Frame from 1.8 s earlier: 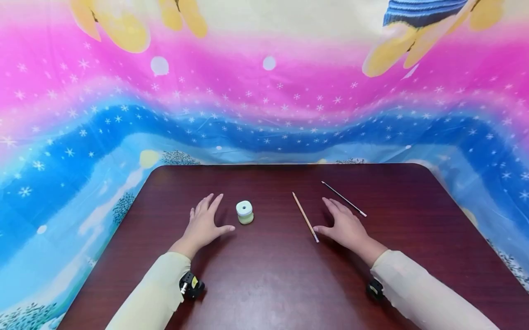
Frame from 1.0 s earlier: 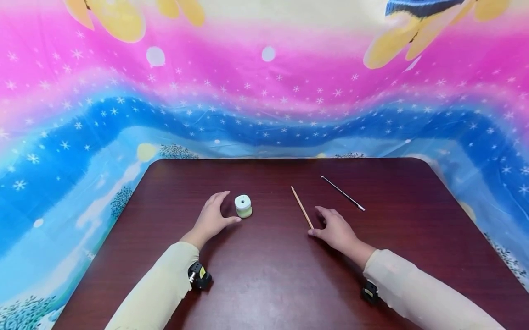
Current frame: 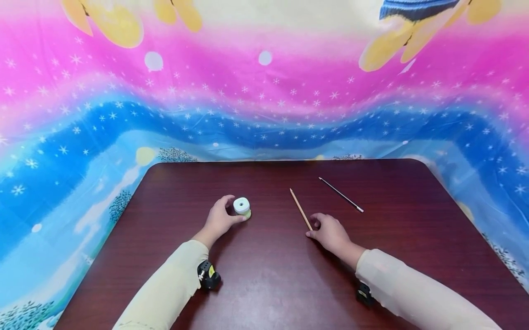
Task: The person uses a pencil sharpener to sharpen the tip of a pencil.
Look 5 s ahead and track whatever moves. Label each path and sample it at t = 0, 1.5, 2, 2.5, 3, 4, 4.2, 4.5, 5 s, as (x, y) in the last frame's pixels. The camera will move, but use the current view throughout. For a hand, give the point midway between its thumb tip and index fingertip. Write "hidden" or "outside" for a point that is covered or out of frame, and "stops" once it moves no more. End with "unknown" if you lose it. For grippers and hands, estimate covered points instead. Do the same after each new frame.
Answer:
yellow wooden pencil: (303, 213) (300, 212) (302, 210) (307, 203) (305, 205) (303, 208) (303, 207) (304, 203) (306, 202)
right hand: (312, 228) (317, 228) (322, 224) (325, 220) (328, 217) (327, 212) (328, 212) (329, 211) (332, 208)

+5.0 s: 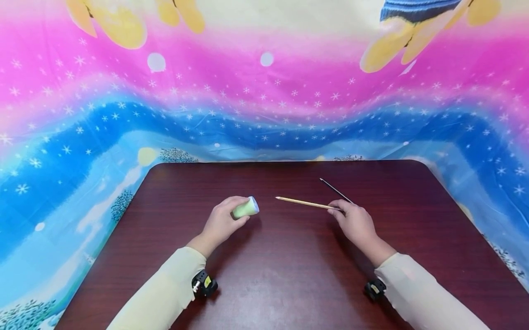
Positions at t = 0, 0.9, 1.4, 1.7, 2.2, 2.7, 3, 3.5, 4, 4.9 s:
light green pencil sharpener with white cap: (246, 208) (245, 208) (246, 209) (247, 208) (249, 210) (251, 210) (251, 210) (254, 212) stops
yellow wooden pencil: (307, 203) (306, 205) (302, 205) (301, 205) (296, 206) (294, 207) stops
left hand: (251, 209) (251, 211) (252, 211) (253, 211) (255, 213) (258, 213) (258, 214) (260, 216) stops
right hand: (333, 209) (331, 210) (329, 209) (327, 208) (324, 208) (322, 209) (320, 209) stops

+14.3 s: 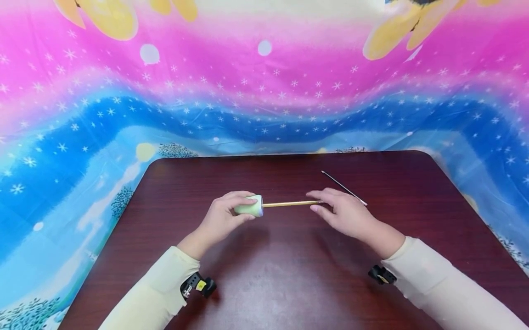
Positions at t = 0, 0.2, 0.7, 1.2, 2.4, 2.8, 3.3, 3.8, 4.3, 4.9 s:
yellow wooden pencil: (289, 204) (288, 205) (288, 213) (289, 211) (289, 211) (287, 205) (288, 212) (289, 207) (290, 212) (288, 215)
right hand: (313, 205) (313, 202) (315, 214) (315, 218) (316, 216) (313, 205) (314, 214) (311, 208) (316, 213) (313, 220)

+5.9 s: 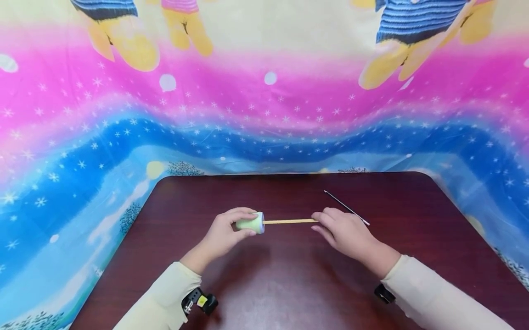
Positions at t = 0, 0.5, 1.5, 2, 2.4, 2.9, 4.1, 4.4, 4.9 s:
right hand: (314, 223) (315, 234) (319, 227) (319, 237) (315, 221) (314, 233) (317, 235) (314, 223) (314, 236)

